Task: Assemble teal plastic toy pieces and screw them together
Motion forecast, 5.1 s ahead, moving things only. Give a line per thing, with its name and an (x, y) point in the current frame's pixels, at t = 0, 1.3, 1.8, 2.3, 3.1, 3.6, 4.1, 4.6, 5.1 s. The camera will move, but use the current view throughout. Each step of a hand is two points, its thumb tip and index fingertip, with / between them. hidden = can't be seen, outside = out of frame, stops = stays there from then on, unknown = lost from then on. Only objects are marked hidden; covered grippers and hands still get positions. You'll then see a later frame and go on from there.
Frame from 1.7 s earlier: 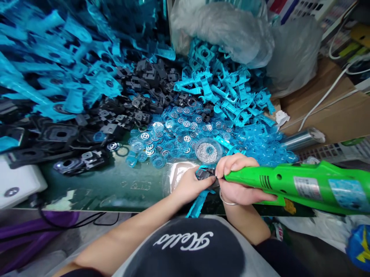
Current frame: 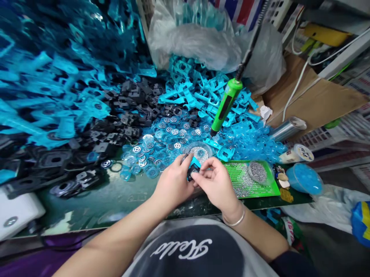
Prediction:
teal toy body with black mechanism: (194, 168) (147, 180) (156, 171) (166, 176) (169, 166) (171, 169) (177, 171) (172, 168) (179, 171)
clear blue emblem disc: hidden hidden (180, 158) (174, 172) (172, 172) (173, 173) (180, 177) (173, 171) (182, 173)
black plastic ring: hidden hidden hidden hidden hidden (174, 186) (174, 186) (174, 186) (181, 190)
left hand: (189, 177)/(191, 155) (133, 172)/(142, 162) (151, 164)/(162, 156) (159, 163)/(173, 166) (169, 168)/(168, 159) (173, 174)/(173, 175) (178, 172)/(175, 158) (170, 169)/(170, 161) (187, 184)/(179, 166)
right hand: (192, 174)/(201, 171) (198, 152)/(193, 152) (180, 162)/(181, 149) (169, 173)/(179, 165) (172, 173)/(170, 161) (175, 173)/(170, 163) (174, 181)/(174, 170) (180, 179)/(180, 161) (188, 202)/(181, 202)

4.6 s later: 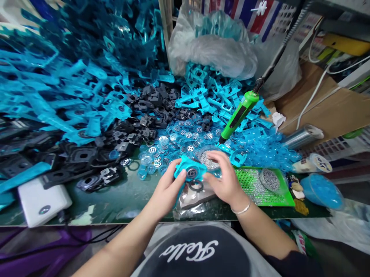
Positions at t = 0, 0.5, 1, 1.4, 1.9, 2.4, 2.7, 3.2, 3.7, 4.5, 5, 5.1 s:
teal toy body with black mechanism: (191, 170) (198, 173) (204, 179) (190, 201) (140, 213) (139, 202) (170, 186) (186, 184) (190, 182) (215, 198) (208, 196) (208, 198)
clear blue emblem disc: (191, 173) (200, 176) (206, 182) hidden hidden hidden hidden hidden hidden hidden hidden hidden
black plastic ring: (196, 185) (203, 192) (211, 198) hidden hidden hidden hidden hidden hidden hidden hidden hidden
left hand: (190, 172)/(187, 163) (206, 187)/(197, 168) (208, 199)/(202, 169) (186, 195)/(192, 171) (123, 211)/(149, 196) (121, 199)/(146, 187) (160, 179)/(174, 175) (188, 178)/(190, 175) (185, 174)/(194, 174) (212, 211)/(216, 189) (205, 205)/(210, 188) (205, 204)/(210, 184)
right hand: (198, 182)/(199, 164) (208, 205)/(201, 204) (216, 201)/(211, 201) (199, 213)/(190, 188) (147, 163)/(148, 162) (196, 181)/(194, 184) (236, 164)/(231, 163) (222, 156)/(223, 155) (234, 154)/(230, 155) (269, 178)/(267, 180) (274, 174)/(273, 175) (265, 172)/(264, 173)

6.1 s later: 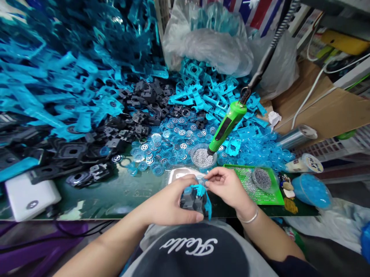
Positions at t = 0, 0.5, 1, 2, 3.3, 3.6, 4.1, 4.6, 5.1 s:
teal toy body with black mechanism: (195, 200) (188, 201) (182, 178) (193, 184) (182, 184) (181, 186) (173, 190) stops
teal cover shell with round emblem: hidden hidden hidden hidden hidden hidden (101, 105) (126, 134) (153, 165)
translucent blue insert: (201, 181) (210, 190) (205, 177) hidden hidden hidden hidden hidden hidden
left hand: (199, 218)/(202, 183) (177, 186)/(201, 185) (196, 177)/(193, 169) (203, 197)/(201, 162) (174, 179)/(173, 170) (175, 179)/(177, 177) (119, 105)/(110, 101) unknown
right hand: (202, 184)/(204, 179) (212, 197)/(208, 188) (214, 182)/(205, 182) (210, 197)/(199, 176) (193, 191)/(188, 184) (238, 160)/(230, 158) (246, 151)/(243, 149) (215, 182)/(212, 173) (214, 187)/(207, 183)

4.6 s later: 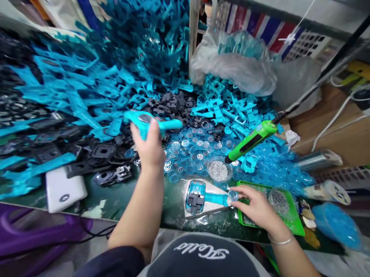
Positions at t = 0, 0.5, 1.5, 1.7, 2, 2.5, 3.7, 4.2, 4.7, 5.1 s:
teal cover shell with round emblem: (155, 142) (177, 175) (201, 186) (199, 196) (197, 194) (205, 195) (198, 195) stops
right hand: (233, 199)/(229, 189) (230, 204)/(223, 199) (214, 196)/(206, 187) (216, 201)/(208, 195) (213, 201)/(205, 194) (216, 184)/(212, 184) (228, 187)/(223, 187) (223, 167)/(221, 171) (226, 171)/(226, 173) (212, 201)/(210, 205)

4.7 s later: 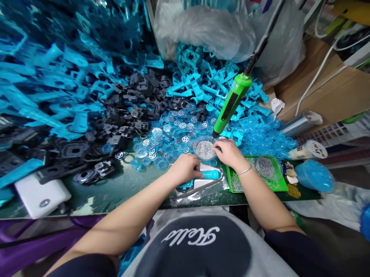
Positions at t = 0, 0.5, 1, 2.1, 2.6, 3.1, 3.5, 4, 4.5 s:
green electric screwdriver: (232, 105) (232, 105) (232, 105) (242, 154) (225, 152) (227, 163) (237, 131) (198, 138) (226, 116)
teal cover shell with round emblem: (199, 176) (199, 176) (199, 176) (199, 176) (199, 176) (199, 176) (199, 176) (199, 176) (181, 172)
left hand: (202, 177)/(197, 174) (201, 149)/(202, 149) (200, 145)/(202, 146) (178, 170)/(182, 165) (186, 187)/(182, 164) (187, 188)/(182, 163) (188, 188)/(181, 164) (187, 187)/(180, 165) (178, 206)/(166, 146)
right hand: (213, 148)/(213, 151) (199, 178)/(198, 181) (196, 188)/(193, 189) (232, 173)/(216, 165) (212, 175)/(198, 169) (205, 205)/(188, 188) (208, 173)/(183, 163) (174, 156)/(167, 158) (196, 194)/(193, 177)

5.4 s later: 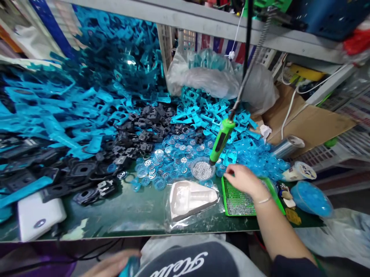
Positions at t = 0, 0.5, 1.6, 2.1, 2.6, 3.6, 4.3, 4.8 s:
green electric screwdriver: (221, 141) (221, 141) (221, 141) (221, 141) (221, 141) (238, 142) (248, 173) (265, 174)
teal toy half shell: (231, 156) (241, 170) (153, 176) (167, 177) (171, 175) (195, 196) (202, 200) (201, 200)
black plastic mechanism block: hidden hidden (171, 148) (172, 164) (174, 179) (186, 191) (196, 192) (197, 192)
right hand: (223, 176)/(223, 178) (244, 179)/(245, 185) (171, 154)/(171, 139) (171, 177)/(177, 154) (180, 184)/(168, 174) (223, 154)/(221, 147) (244, 184)/(233, 180) (254, 187)/(237, 179)

